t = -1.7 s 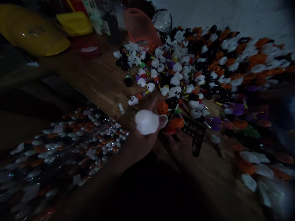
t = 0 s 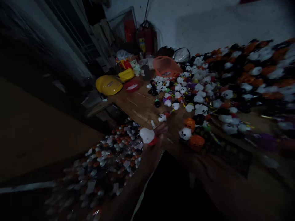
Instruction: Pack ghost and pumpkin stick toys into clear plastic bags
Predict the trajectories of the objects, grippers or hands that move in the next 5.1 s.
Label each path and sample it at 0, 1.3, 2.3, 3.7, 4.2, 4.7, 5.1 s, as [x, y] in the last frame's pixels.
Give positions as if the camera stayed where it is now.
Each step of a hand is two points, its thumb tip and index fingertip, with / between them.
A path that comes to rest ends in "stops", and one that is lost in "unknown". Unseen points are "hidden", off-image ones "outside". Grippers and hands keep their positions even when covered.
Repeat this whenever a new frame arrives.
white skull stick toy with red collar: [147, 136] [184, 155] [233, 140] [203, 133] stops
left hand: [165, 135]/[166, 126] [179, 150]/[179, 142] [192, 141]/[191, 127] [205, 142]/[203, 123] [204, 135]/[207, 126] [209, 135]/[207, 126] [204, 137]/[203, 128]

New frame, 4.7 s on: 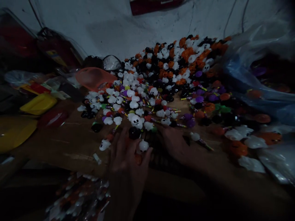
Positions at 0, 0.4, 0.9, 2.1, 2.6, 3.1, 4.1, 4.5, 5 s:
white skull stick toy with green collar: [149, 126] [150, 132] [150, 136] [145, 141] [144, 139] [144, 139] [146, 138] stops
right hand: [160, 134]/[157, 130] [152, 139]/[147, 136] [151, 142]/[147, 138] [150, 144]/[148, 143] [149, 142]/[151, 144] [149, 143]/[151, 146] [150, 145]/[148, 145] [149, 146]/[151, 149] [154, 141]/[147, 140]

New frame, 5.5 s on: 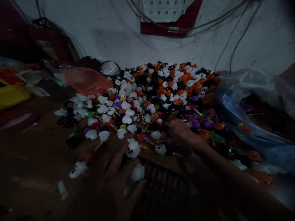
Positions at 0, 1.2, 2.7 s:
black stick toy with red collar: hidden [150, 143] [149, 150]
left hand: [137, 175]/[138, 161] [139, 149]/[144, 137] [144, 159]/[150, 146]
right hand: [168, 129]/[165, 129] [155, 162]/[154, 156] [145, 162]/[144, 161]

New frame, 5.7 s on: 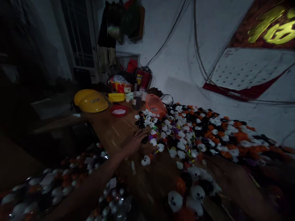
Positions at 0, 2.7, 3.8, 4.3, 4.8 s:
black stick toy with green collar: [144, 139] outside outside outside outside
left hand: [141, 144]/[149, 137] outside outside outside outside
right hand: [210, 167]/[201, 161] outside outside outside outside

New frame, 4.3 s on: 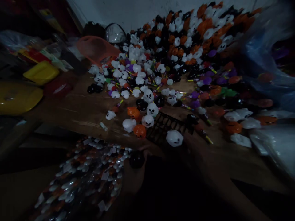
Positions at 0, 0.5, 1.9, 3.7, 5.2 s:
black stick toy with green collar: [137, 160] [144, 156] [128, 170] [158, 130] [153, 128]
white ghost stick toy: [174, 138] [163, 130] [147, 139] stops
left hand: [147, 151]/[149, 149] [148, 155]/[151, 156] [144, 164]/[148, 157] [150, 140]/[150, 128] [149, 136]/[152, 124]
right hand: [178, 146]/[174, 140] [159, 137]/[159, 140] [163, 165]/[156, 152] [171, 131]/[165, 132] [204, 129]/[201, 129]

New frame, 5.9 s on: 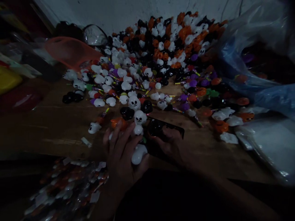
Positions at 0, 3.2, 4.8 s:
left hand: [145, 151]/[143, 138] [151, 132]/[154, 125] unknown
right hand: [152, 137]/[150, 134] [154, 129]/[144, 132] [70, 86]/[67, 81]

